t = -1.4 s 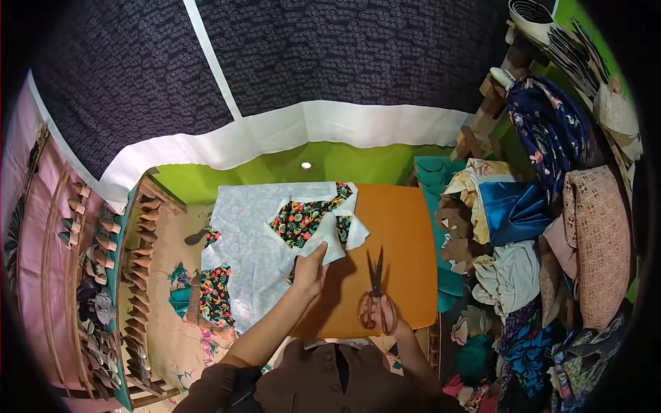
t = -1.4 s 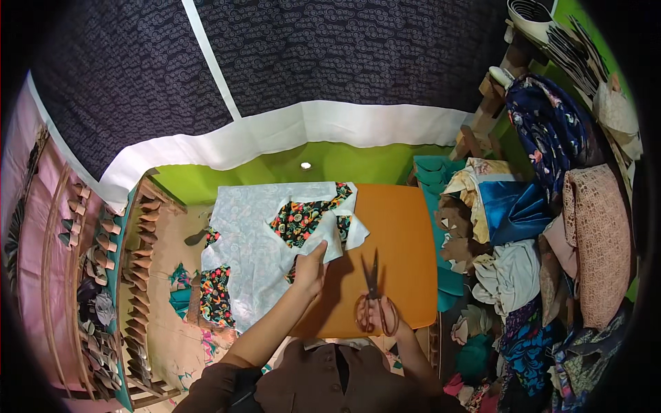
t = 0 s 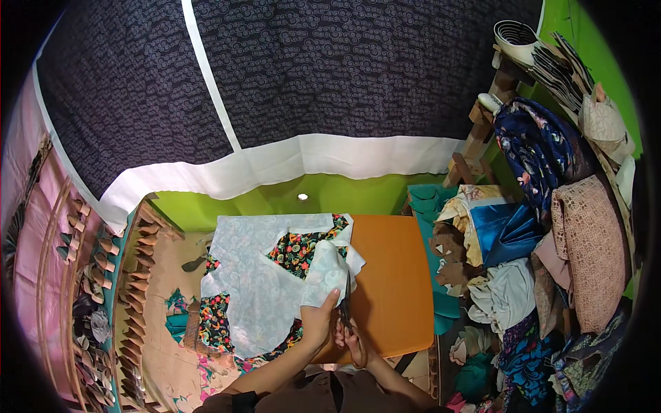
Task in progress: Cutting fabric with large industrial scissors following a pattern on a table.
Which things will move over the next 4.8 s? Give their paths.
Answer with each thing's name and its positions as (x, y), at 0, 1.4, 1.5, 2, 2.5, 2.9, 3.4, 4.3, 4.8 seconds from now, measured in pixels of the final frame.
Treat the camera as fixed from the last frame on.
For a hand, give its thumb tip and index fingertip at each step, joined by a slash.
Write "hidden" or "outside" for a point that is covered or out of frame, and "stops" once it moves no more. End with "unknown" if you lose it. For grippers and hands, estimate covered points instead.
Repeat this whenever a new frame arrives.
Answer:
left hand: (337, 291)/(331, 286) (336, 291)/(330, 286) (336, 291)/(330, 286) (339, 294)/(332, 286) (337, 291)/(330, 283) (343, 296)/(337, 288) (342, 294)/(336, 285) (349, 298)/(342, 287) (352, 302)/(342, 285)
right hand: (354, 337)/(337, 327) (348, 344)/(339, 320) (349, 342)/(338, 324) (352, 345)/(339, 320) (351, 348)/(338, 321) (351, 343)/(343, 318) (353, 345)/(342, 319) (357, 340)/(345, 322) (358, 340)/(349, 335)

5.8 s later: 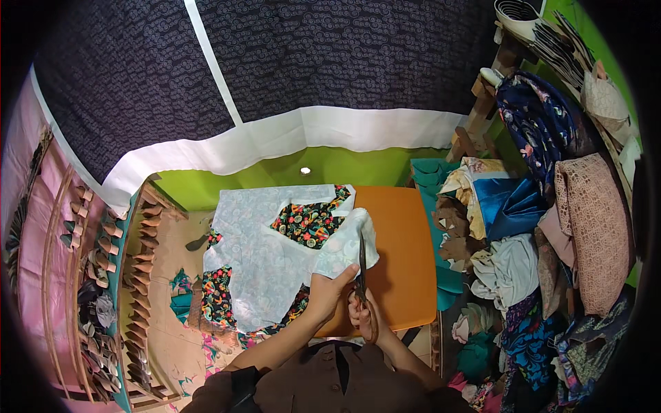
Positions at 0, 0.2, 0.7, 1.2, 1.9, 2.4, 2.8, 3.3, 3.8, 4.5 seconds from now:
large metal scissors: (362, 281) (363, 281) (368, 280) (385, 280) (390, 253) (399, 258) (387, 295) (375, 296) (366, 295) (366, 296)
left hand: (357, 267)/(347, 252) (356, 267)/(348, 254) (330, 254)/(321, 212) (333, 255)/(340, 241) (344, 273)/(353, 272) (351, 288)/(352, 276) (327, 256)/(327, 246) (338, 265)/(325, 239) (346, 276)/(328, 244) (339, 267)/(331, 272)
right hand: (365, 309)/(351, 301) (365, 310)/(352, 298) (363, 296)/(352, 290) (392, 290)/(372, 277) (370, 271)/(375, 251) (382, 274)/(381, 256) (399, 311)/(376, 288) (375, 309)/(364, 293) (372, 313)/(354, 295) (380, 313)/(356, 304)

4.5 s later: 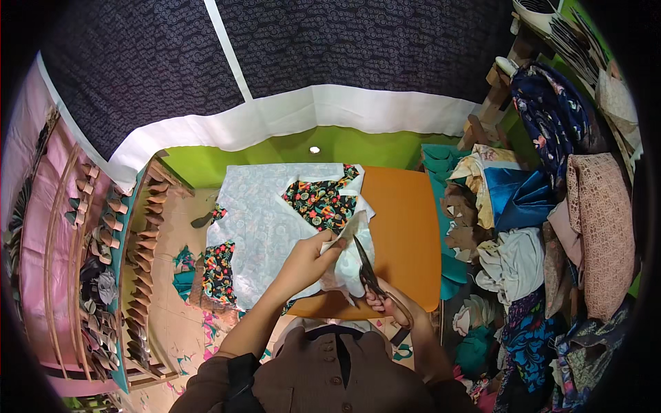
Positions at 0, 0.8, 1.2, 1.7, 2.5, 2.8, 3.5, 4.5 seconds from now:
left hand: (343, 245)/(335, 250) (333, 227)/(337, 221) (333, 226)/(340, 225) (332, 225)/(341, 226) (336, 245)/(337, 249) (335, 237)/(336, 244) (340, 233)/(337, 243) (342, 232)/(338, 239)
right hand: (383, 296)/(359, 285) (368, 284)/(355, 288) (370, 285)/(356, 287) (370, 298)/(358, 286) (376, 306)/(364, 292) (372, 307)/(360, 293) (371, 295)/(358, 299) (370, 311)/(356, 295)

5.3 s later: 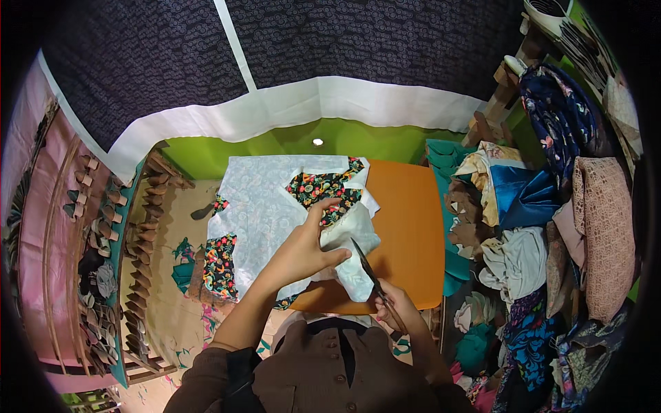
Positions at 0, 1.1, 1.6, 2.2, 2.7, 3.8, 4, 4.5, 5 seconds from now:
left hand: (347, 254)/(338, 202) (355, 248)/(340, 197) (350, 247)/(338, 199) (354, 255)/(334, 195) (355, 249)/(334, 195) (354, 257)/(336, 197) (353, 256)/(333, 195) (341, 246)/(327, 192) (342, 248)/(323, 189)

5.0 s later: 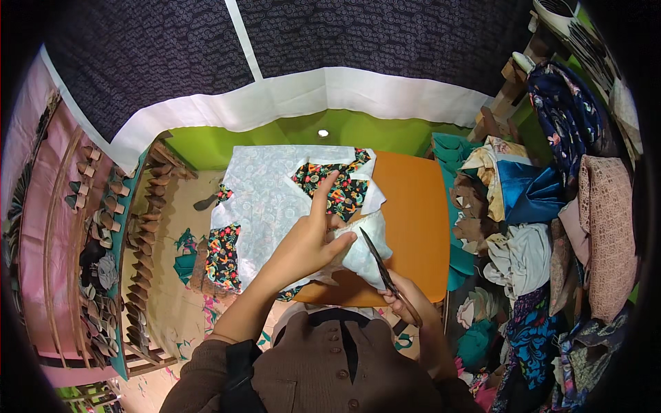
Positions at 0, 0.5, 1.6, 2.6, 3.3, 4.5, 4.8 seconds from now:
floral fabric with white backing: (286, 215) (286, 214) (286, 215) (281, 219) (281, 222) (281, 228) (280, 228)
left hand: (351, 238)/(333, 177) (350, 236)/(328, 171) (350, 240)/(328, 172) (349, 242)/(319, 171) (350, 251)/(322, 177) (354, 255)/(326, 181) (352, 254)/(325, 181)
right hand: (391, 302)/(377, 284) (395, 303)/(376, 285) (391, 310)/(385, 293) (397, 307)/(388, 299) (395, 316)/(378, 290) (396, 316)/(378, 296) (385, 316)/(381, 299)

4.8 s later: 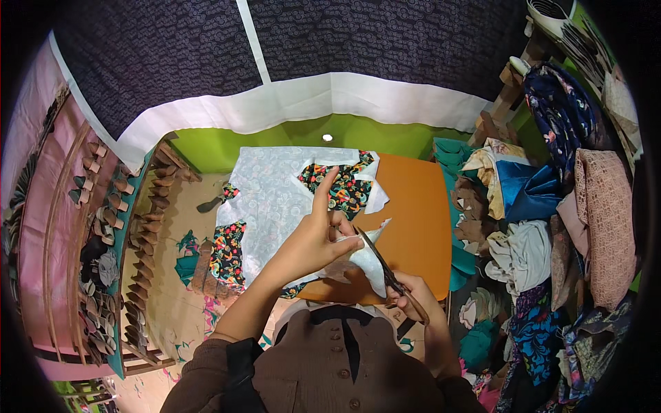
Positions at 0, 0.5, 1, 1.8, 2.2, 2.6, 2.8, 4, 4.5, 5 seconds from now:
left hand: (358, 242)/(333, 172) (361, 245)/(323, 171) (364, 247)/(323, 170) (364, 251)/(329, 178) (359, 250)/(337, 187) (359, 252)/(326, 178) (359, 253)/(328, 178) (359, 245)/(340, 187) stops
right hand: (391, 305)/(386, 291) (400, 308)/(383, 285) (388, 305)/(379, 279) (391, 304)/(377, 280) (391, 302)/(381, 277) (391, 305)/(384, 279) (395, 300)/(385, 285) (400, 295)/(387, 282) (399, 286)/(384, 282) (390, 288)/(383, 280)

